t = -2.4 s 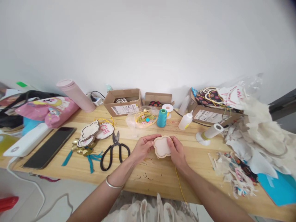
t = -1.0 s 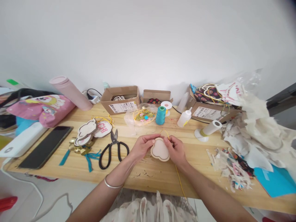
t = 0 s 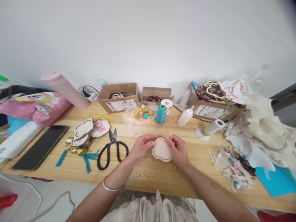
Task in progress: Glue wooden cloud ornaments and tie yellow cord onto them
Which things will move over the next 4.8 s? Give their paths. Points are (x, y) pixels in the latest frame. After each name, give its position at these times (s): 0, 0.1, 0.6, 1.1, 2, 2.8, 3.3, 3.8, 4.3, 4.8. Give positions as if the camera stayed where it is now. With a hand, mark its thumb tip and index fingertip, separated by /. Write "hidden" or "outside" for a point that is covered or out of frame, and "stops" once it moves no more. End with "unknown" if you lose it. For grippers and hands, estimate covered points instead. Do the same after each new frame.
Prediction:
wooden cloud ornament: (162, 149) (162, 149) (162, 149) (165, 147) (163, 148) (163, 148) (164, 147) (167, 144) stops
yellow cord: (178, 173) (178, 171) (178, 171) (177, 172) (179, 171) (178, 171) (180, 170) (180, 168) stops
left hand: (157, 141)/(160, 136) (158, 141)/(160, 136) (158, 140)/(160, 135) (153, 136)/(155, 132) (158, 141)/(161, 137) (148, 134)/(150, 135) (159, 142)/(162, 137) (160, 143)/(164, 139) (160, 142)/(163, 139) (160, 142)/(164, 137)
right hand: (166, 138)/(168, 145) (166, 139)/(167, 146) (166, 138)/(167, 145) (169, 135)/(170, 143) (166, 137)/(167, 144) (167, 136)/(170, 144) (169, 135)/(171, 143) (173, 133)/(174, 141) stops

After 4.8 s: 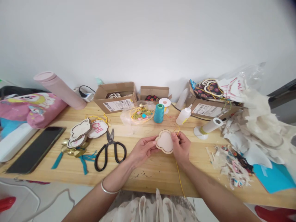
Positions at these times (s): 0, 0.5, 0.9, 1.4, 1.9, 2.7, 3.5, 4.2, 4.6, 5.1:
wooden cloud ornament: (165, 142) (166, 142) (166, 141) (168, 138) (167, 141) (160, 143) (157, 149) (158, 149) (162, 146) (159, 146)
left hand: (158, 142)/(162, 136) (158, 141)/(162, 135) (158, 141)/(162, 135) (155, 142)/(157, 135) (160, 149)/(164, 141) (153, 138)/(157, 132) (155, 139)/(158, 140) (155, 140)/(157, 138) (150, 136)/(151, 131) (154, 139)/(155, 134)
right hand: (172, 133)/(172, 140) (173, 133)/(172, 140) (173, 132)/(172, 139) (176, 128)/(174, 135) (173, 130)/(174, 138) (165, 139)/(163, 140) (161, 143)/(158, 147) (161, 142)/(157, 141) (164, 139)/(162, 138) (163, 138)/(161, 137)

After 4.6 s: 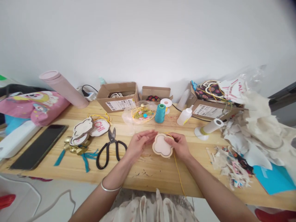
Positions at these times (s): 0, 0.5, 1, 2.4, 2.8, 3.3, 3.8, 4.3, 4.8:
wooden cloud ornament: (163, 146) (160, 145) (159, 149) (158, 148) (157, 151) (159, 150) stops
left hand: (151, 135)/(152, 130) (156, 138)/(156, 134) (158, 141)/(155, 141) (156, 138)/(157, 137) (156, 140)/(155, 142) (157, 141)/(156, 142) stops
right hand: (165, 139)/(163, 137) (165, 138)/(162, 136) (162, 141)/(160, 144) (162, 140)/(157, 138) (161, 144)/(158, 146) (162, 142)/(158, 141) (162, 143)/(158, 145) (161, 144)/(157, 144) (166, 138)/(162, 143)

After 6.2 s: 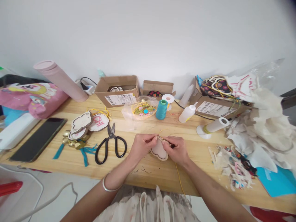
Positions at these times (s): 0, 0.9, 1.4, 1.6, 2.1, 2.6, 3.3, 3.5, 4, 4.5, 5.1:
wooden cloud ornament: (160, 149) (163, 149) (166, 150) stops
left hand: (156, 137)/(160, 138) (159, 136)/(158, 143) (161, 139)/(163, 142) (160, 139)/(159, 145) (161, 138)/(162, 141) (163, 136)/(165, 138) (164, 137)/(166, 136) (164, 138)/(166, 135) (164, 136)/(164, 137) (163, 137)/(165, 136) (162, 139)/(164, 140)
right hand: (163, 141)/(158, 144) (164, 140)/(161, 144) (165, 139)/(164, 144) (164, 139)/(163, 144) (165, 138)/(164, 142) stops

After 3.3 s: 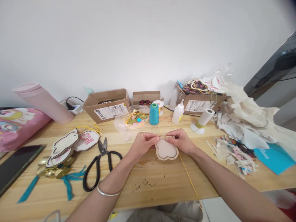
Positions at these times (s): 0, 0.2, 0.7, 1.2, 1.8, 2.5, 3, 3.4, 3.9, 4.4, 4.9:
wooden cloud ornament: (166, 148) (167, 148) (166, 149) (167, 148) (166, 149) (166, 150) (166, 148) (166, 148) (166, 141) (163, 144) (163, 143)
left hand: (161, 138)/(163, 137) (161, 138)/(163, 137) (161, 137)/(162, 139) (161, 139)/(162, 137) (160, 140)/(162, 143) (159, 141)/(161, 144) (160, 139)/(163, 141) (159, 137)/(162, 138) (156, 134)/(156, 139) (158, 133)/(161, 134) (158, 132)/(161, 131)
right hand: (164, 139)/(163, 141) (165, 138)/(163, 141) (163, 139)/(163, 141) (165, 138)/(163, 140) (164, 139)/(163, 143) (164, 141)/(163, 143) (164, 139)/(163, 140) (164, 138)/(162, 139) (168, 132)/(166, 134) (164, 137)/(162, 140) (165, 135)/(161, 137)

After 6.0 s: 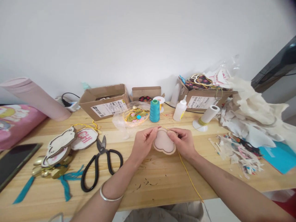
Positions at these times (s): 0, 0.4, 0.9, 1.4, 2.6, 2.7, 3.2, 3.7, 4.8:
wooden cloud ornament: (164, 141) (168, 147) (169, 147) (168, 146) (167, 143) (166, 143) (167, 144) (167, 141) (166, 142)
left hand: (156, 129)/(161, 130) (158, 137)/(156, 146) (158, 138)/(157, 147) (157, 136)/(158, 142) (157, 132)/(157, 129) (158, 133)/(159, 133) (143, 124)/(141, 137) (159, 132)/(162, 131) (158, 132)/(157, 142)
right hand: (167, 132)/(163, 134) (165, 136)/(164, 139) (166, 137)/(165, 140) (165, 136)/(165, 139) (168, 132)/(166, 135) (166, 133)/(165, 136) (167, 133)/(165, 135) (170, 129)/(166, 130) (166, 132)/(163, 135)

